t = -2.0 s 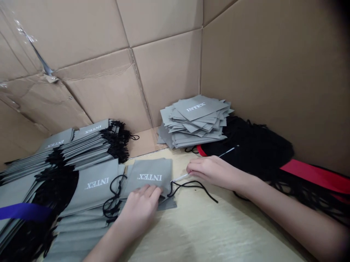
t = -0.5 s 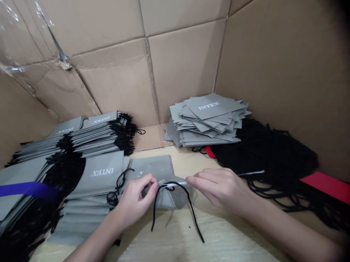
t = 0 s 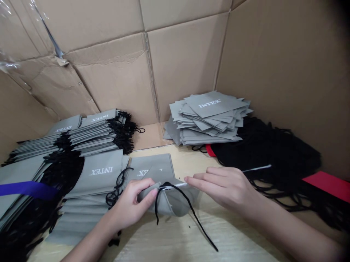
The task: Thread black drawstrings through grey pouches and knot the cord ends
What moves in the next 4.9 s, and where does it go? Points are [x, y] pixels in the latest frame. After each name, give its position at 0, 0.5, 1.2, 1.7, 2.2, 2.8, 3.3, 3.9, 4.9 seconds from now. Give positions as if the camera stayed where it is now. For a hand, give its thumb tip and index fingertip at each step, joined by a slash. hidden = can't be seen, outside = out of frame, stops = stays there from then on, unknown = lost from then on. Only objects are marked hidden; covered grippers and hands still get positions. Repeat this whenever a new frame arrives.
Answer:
grey INTEX pouch: [173, 199] [174, 202] [174, 204] [174, 205] [166, 188] [158, 179] [156, 181] [165, 180] [157, 186]
black drawstring: [179, 191] [180, 194] [180, 194] [180, 196] [176, 190] [172, 188] [169, 194] [171, 192] [174, 192]
white-tipped wire threading needle: [213, 177] [211, 179] [208, 181] [209, 181] [209, 182] [205, 187] [200, 192] [201, 188] [182, 176]
left hand: [157, 189]/[151, 201] [156, 193]/[144, 203] [155, 193]/[142, 204] [155, 191]/[142, 203] [151, 185]/[149, 183] [152, 185]/[150, 187] [151, 190]/[147, 193] [148, 188]/[155, 194] [151, 179]/[153, 183]
right hand: [199, 181]/[187, 179] [197, 184]/[186, 182] [196, 185]/[184, 185] [196, 187]/[185, 186] [191, 185]/[184, 186] [188, 188]/[179, 185] [186, 194]/[178, 191] [191, 189]/[181, 186] [193, 174]/[189, 174]

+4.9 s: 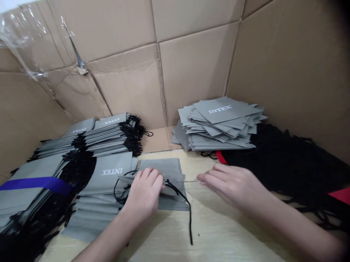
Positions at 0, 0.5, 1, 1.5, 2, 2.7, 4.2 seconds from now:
grey INTEX pouch: [166, 189] [171, 183] [180, 189] [174, 172] [168, 175] [169, 180] [177, 174]
black drawstring: [183, 197] [186, 191] [204, 194] [215, 185] [209, 193] [206, 189] [212, 185]
white-tipped wire threading needle: [192, 181] [198, 173] [197, 178] [192, 168] [187, 170] [185, 172] [191, 165]
left hand: [161, 182]/[162, 186] [170, 177]/[168, 182] [188, 180]/[188, 182] [147, 166]/[146, 163] [142, 171]/[136, 176] [130, 157]/[134, 168] [143, 170]/[142, 162]
right hand: [204, 180]/[200, 180] [218, 170]/[208, 170] [210, 177]/[201, 179] [209, 168]/[203, 172] [200, 174]/[197, 172] [200, 174]/[201, 180] [206, 160]/[209, 170]

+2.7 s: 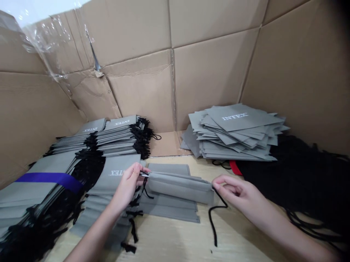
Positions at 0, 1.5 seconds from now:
grey INTEX pouch: [180, 188] [189, 183]
black drawstring: [221, 203] [229, 199]
white-tipped wire threading needle: [197, 182] [204, 174]
left hand: [142, 161]/[144, 172] [154, 175]/[152, 167]
right hand: [214, 185]/[214, 192] [222, 171]/[223, 181]

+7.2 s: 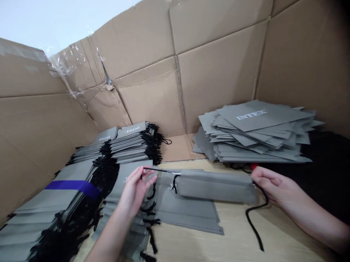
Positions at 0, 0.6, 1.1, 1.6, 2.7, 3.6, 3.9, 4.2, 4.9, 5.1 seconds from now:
grey INTEX pouch: [216, 187] [214, 197] [215, 195] [215, 196] [217, 193] [203, 202] [205, 204] [209, 210] [212, 212] [217, 214]
black drawstring: [262, 204] [263, 206] [265, 206] [262, 208] [260, 208] [249, 203] [251, 207] [256, 211] [257, 208] [260, 205]
white-tipped wire threading needle: [224, 178] [222, 187] [222, 183] hidden [226, 180] [242, 184] [245, 182] [247, 183] [248, 183] [251, 183]
left hand: [144, 167]/[145, 172] [145, 168]/[144, 169] [162, 179]/[164, 178] [167, 184]/[167, 176] [160, 175]/[164, 171] [178, 192]/[169, 204] [181, 197]/[167, 207] [185, 204]/[166, 213] [184, 208]/[178, 215] [191, 214]/[182, 221]
right hand: [250, 173]/[256, 184] [248, 177]/[256, 191] [247, 176]/[255, 190] unknown

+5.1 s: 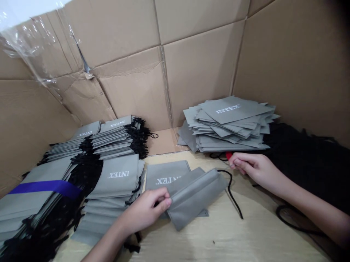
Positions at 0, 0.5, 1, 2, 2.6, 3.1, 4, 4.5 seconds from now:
grey INTEX pouch: [195, 198] [196, 204] [202, 210] [170, 201] [164, 194] [156, 191] [171, 200] [170, 199]
black drawstring: [230, 186] [230, 183] [231, 187] [208, 171] [197, 174] [181, 171] [209, 180] [205, 182]
white-tipped wire threading needle: [224, 168] [224, 169] [226, 169] [233, 163] [231, 161] [229, 149] [189, 171] [189, 171]
left hand: [173, 201]/[165, 208] [170, 203]/[163, 210] [175, 212]/[168, 219] [144, 195]/[134, 204] [141, 187]/[137, 197] [133, 181]/[132, 188] [144, 189]/[140, 200] [144, 187]/[135, 195]
right hand: [230, 159]/[232, 169] [230, 161]/[234, 171] [230, 162]/[236, 171] [250, 151]/[258, 161] [260, 147]/[264, 157] [267, 144]/[264, 153] [214, 176]/[215, 186] [217, 179]/[218, 184]

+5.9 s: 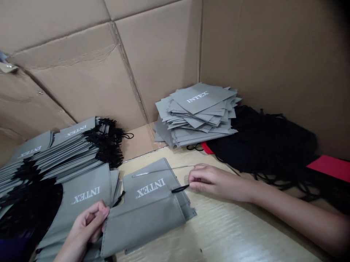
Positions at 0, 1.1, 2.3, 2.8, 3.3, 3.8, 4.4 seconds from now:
grey INTEX pouch: [143, 223] [144, 225] [142, 223] [157, 236] [188, 229] [165, 228] [176, 228]
black drawstring: [180, 189] [183, 187] [183, 187] [198, 194] [199, 184] [190, 173] [183, 180]
left hand: [108, 204]/[101, 219] [110, 207]/[103, 225] [108, 206]/[100, 222] [111, 210]/[107, 203] [198, 192]/[198, 197] [182, 177]/[183, 192] [180, 181]/[188, 182]
right hand: [191, 185]/[191, 188] [191, 191]/[183, 178] [199, 183]/[192, 180] [206, 182]/[198, 179] [223, 171]/[216, 171] [207, 162]/[200, 165] [191, 190]/[193, 191]

